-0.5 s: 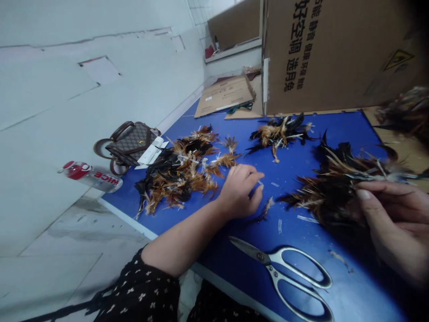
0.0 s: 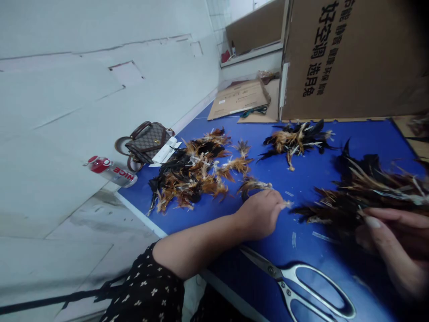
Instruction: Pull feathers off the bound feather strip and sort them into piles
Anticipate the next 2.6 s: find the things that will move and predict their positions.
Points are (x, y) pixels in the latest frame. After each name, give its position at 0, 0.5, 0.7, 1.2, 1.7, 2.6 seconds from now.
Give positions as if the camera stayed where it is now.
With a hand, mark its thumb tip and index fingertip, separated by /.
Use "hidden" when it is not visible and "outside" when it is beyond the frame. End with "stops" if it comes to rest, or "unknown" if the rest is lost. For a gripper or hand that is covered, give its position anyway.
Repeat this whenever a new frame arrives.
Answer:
small bunch of long dark feathers: (278, 208) (299, 237) (296, 244) (288, 250) (281, 228) (297, 252)
left hand: (281, 207)/(279, 210) (319, 214)/(310, 234) (330, 234)/(311, 240) (328, 243)/(310, 243) (295, 202)/(302, 224) (330, 237)/(315, 254)

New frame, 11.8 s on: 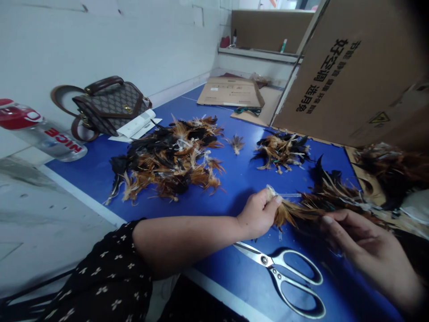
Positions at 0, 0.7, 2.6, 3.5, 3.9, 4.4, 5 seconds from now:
small bunch of long dark feathers: hidden hidden (274, 226) (277, 240) (270, 235) (271, 230) (270, 228)
short bound strip of golden-brown feathers: (285, 209) (285, 212) (284, 207) (289, 220) (292, 225) (292, 223) (290, 221)
left hand: (290, 199)/(276, 206) (292, 201)/(281, 209) (300, 202)/(289, 215) (310, 219)/(289, 225) (299, 206)/(290, 213) (296, 200)/(291, 207) (296, 199)/(290, 205)
right hand: (322, 224)/(323, 225) (306, 233)/(309, 247) (303, 224)/(299, 222) (309, 221)/(299, 211) (326, 235)/(318, 234) (330, 224)/(328, 223) (311, 224)/(309, 225)

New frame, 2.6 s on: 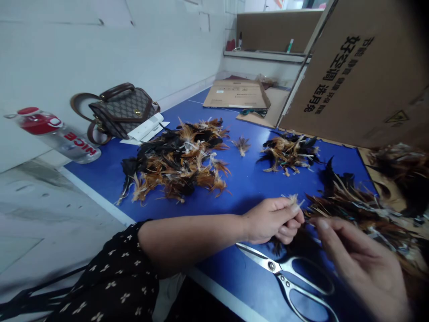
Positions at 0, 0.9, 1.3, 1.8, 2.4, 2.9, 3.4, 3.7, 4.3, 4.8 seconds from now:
small bunch of long dark feathers: (282, 231) (285, 246) (277, 240) (279, 235) (277, 233) (294, 237) (293, 239) (292, 241) (291, 242) (286, 237)
short bound strip of golden-brown feathers: (292, 211) (297, 225) (301, 231) (301, 228) (298, 226) (301, 222) (303, 218) stops
left hand: (309, 206)/(298, 220) (321, 225)/(297, 230) (309, 210)/(299, 218) (305, 204)/(300, 211) (305, 203)/(298, 209) (324, 234)/(306, 219) (318, 232)/(302, 221) (322, 233)/(306, 227) (318, 234)/(306, 230) (312, 222)/(294, 220)
right hand: (313, 230)/(309, 228) (319, 227)/(308, 216) (339, 242)/(329, 241) (343, 231)/(341, 229) (322, 230)/(319, 231) (313, 233)/(306, 229) (309, 237)/(301, 233) (314, 231)/(308, 211) (316, 231)/(309, 206) (304, 235)/(296, 225)

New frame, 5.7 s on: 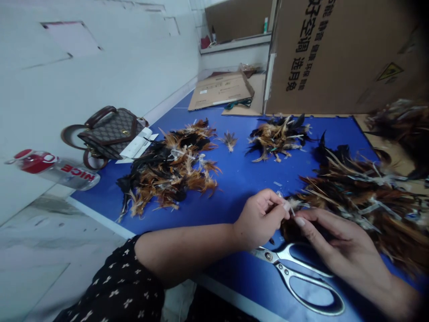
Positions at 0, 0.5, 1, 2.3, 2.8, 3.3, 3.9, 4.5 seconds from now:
small bunch of long dark feathers: (280, 224) (278, 228) (277, 228) (291, 242) (306, 248) (309, 272) (308, 290) (312, 275)
left hand: (296, 207)/(281, 207) (294, 204)/(278, 204) (297, 206)/(277, 204) (300, 211)/(293, 213) (298, 224)/(297, 228) (314, 225)/(295, 221) (326, 259)/(304, 246) (321, 243)/(297, 228)
right hand: (296, 224)/(292, 221) (299, 221)/(295, 197) (302, 222)/(294, 203) (290, 223)/(290, 226) unknown

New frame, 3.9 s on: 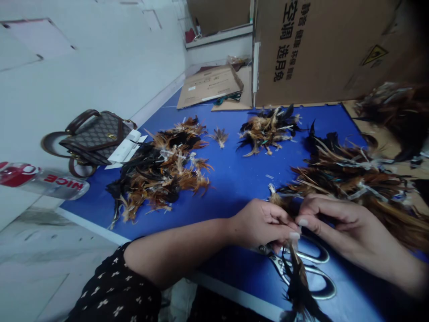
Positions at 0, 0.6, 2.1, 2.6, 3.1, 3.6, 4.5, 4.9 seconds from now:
small bunch of long dark feathers: (299, 279) (302, 264) (317, 259) (273, 235) (281, 245) (274, 229) (262, 222) (266, 218)
left hand: (315, 248)/(296, 236) (309, 232)/(289, 219) (288, 228)/(280, 230) (289, 241)/(281, 229) (288, 221)/(279, 221) (288, 207)/(271, 208) (280, 190)/(267, 194) (287, 198)/(274, 201)
right hand: (298, 221)/(308, 235) (299, 217)/(299, 223) (292, 213)/(291, 219) (293, 217)/(289, 216) (302, 218)/(293, 211) (295, 221)/(293, 216) (287, 221)/(303, 243) (291, 217)/(287, 224)

